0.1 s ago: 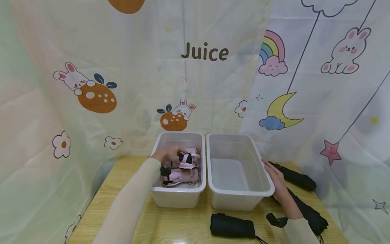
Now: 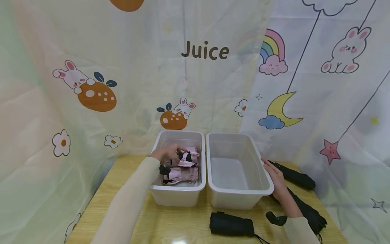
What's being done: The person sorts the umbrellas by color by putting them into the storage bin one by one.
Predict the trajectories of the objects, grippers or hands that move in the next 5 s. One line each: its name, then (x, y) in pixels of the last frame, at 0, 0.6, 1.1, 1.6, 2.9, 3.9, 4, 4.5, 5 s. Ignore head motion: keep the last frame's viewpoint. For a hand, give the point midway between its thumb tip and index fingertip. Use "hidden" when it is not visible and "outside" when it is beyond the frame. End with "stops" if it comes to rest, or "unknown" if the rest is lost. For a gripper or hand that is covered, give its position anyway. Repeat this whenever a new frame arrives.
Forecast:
loosely folded black umbrella: (303, 208) (303, 208) (303, 208) (303, 208) (303, 208) (295, 208) (295, 208) (295, 209) (294, 205)
left hand: (184, 159) (180, 149) (158, 145) (155, 157) stops
right hand: (266, 163) (266, 163) (266, 163) (266, 162) (273, 165) (282, 194) (282, 195) (286, 199) (288, 201)

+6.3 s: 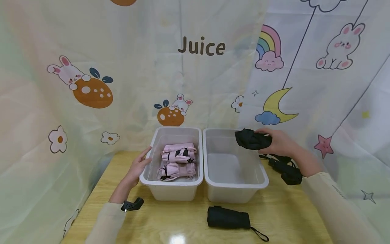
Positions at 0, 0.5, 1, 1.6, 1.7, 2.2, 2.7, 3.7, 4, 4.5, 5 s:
loosely folded black umbrella: (263, 142) (237, 140) (227, 144) (225, 146) (225, 147) (222, 152) (221, 155) (223, 158) stops
right hand: (258, 143) (236, 142) (225, 146) (221, 148) (221, 149) (219, 153) (219, 157) (227, 144) (239, 135) (270, 140) (289, 168)

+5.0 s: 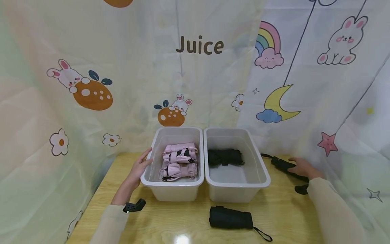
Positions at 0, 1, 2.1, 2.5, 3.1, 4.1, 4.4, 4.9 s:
slim black folded umbrella: (292, 169) (287, 178) (283, 141) (259, 135) (240, 141) (229, 158) (226, 159) (226, 162)
right hand: (291, 166) (282, 173) (280, 142) (257, 136) (239, 143) (227, 159) (226, 160) (224, 164)

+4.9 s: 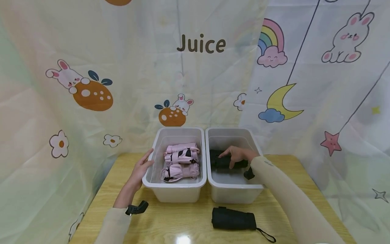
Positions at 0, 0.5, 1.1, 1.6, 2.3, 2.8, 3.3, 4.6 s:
compact black umbrella with wrist loop: (234, 219) (234, 219) (234, 219) (234, 219) (234, 219) (234, 220) (234, 219) (236, 206)
right hand: (227, 164) (226, 166) (227, 163) (219, 153) (221, 191) (225, 223) (230, 223) (235, 210)

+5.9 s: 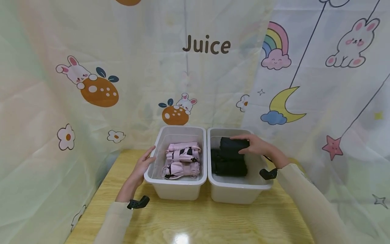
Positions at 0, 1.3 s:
compact black umbrella with wrist loop: (236, 145) (231, 151)
right hand: (236, 146) (228, 151)

